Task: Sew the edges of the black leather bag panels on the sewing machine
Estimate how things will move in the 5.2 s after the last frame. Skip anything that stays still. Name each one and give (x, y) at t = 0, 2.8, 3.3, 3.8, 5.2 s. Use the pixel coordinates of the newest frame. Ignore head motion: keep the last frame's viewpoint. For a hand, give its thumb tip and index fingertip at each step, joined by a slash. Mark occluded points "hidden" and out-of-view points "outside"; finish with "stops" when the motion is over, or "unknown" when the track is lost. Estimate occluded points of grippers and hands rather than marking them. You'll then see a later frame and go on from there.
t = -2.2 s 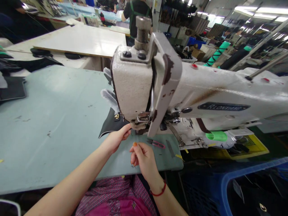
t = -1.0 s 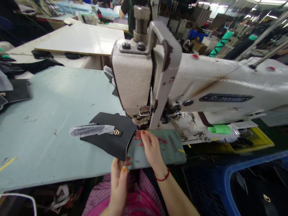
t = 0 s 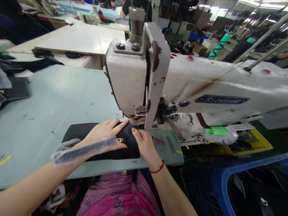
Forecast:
black leather bag panel with wrapped handle: (102, 142) (106, 126) (99, 130) (99, 130) (102, 156)
right hand: (133, 129)/(139, 140) (135, 124)/(128, 135) (135, 124)/(128, 135) (136, 130)/(130, 142) (137, 147)/(133, 160)

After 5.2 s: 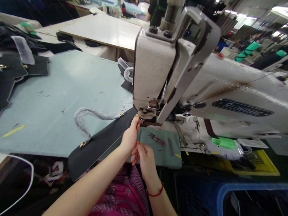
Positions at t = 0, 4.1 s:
right hand: (138, 141)/(132, 154) (151, 159)/(149, 149)

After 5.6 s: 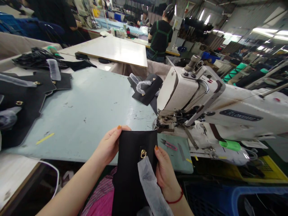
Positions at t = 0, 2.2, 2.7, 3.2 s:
black leather bag panel with wrapped handle: (135, 180) (145, 174) (155, 179) (139, 163)
left hand: (123, 127)/(130, 134) (157, 190)/(162, 159) (176, 195)/(196, 179) (129, 171)/(136, 166)

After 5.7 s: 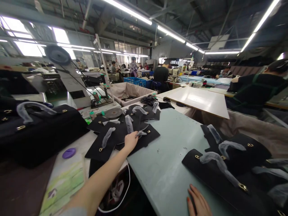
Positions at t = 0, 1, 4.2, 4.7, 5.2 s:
stack of black leather bag panels: (139, 135) (164, 160) (156, 152) stops
left hand: (139, 135)/(139, 133) (152, 142)/(149, 135) outside outside outside

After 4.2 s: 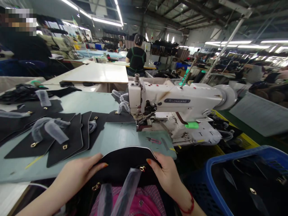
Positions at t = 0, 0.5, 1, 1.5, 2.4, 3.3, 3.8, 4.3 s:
black leather bag panel with wrapped handle: (124, 168) (143, 154) (107, 136) (118, 128) (127, 123) (126, 123) stops
left hand: (104, 165)/(100, 165) (100, 176)/(103, 170) (115, 147)/(123, 145) (117, 131)/(119, 133) (129, 120)/(130, 120) (130, 124)/(130, 126) (130, 124)/(131, 125) (130, 123)/(130, 123)
right hand: (149, 161)/(143, 160) (162, 157)/(159, 150) (123, 160)/(119, 154) (129, 139)/(127, 151) (137, 125)/(135, 136) (135, 127)/(131, 137) (135, 126)/(131, 135) (133, 125)/(128, 133)

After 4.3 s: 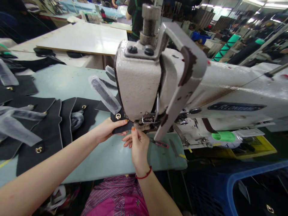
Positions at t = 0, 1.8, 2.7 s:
black leather bag panel with wrapped handle: (104, 106) (104, 106) (111, 99)
black leather bag panel with wrapped handle: (122, 120) (110, 146) (110, 146)
pink-handled thread snips: (161, 144) (157, 143) (148, 155)
left hand: (129, 124)/(129, 122) (153, 191)/(159, 182) (119, 104)/(122, 101)
right hand: (134, 128)/(126, 139) (159, 144)/(157, 141) (144, 155)/(144, 154)

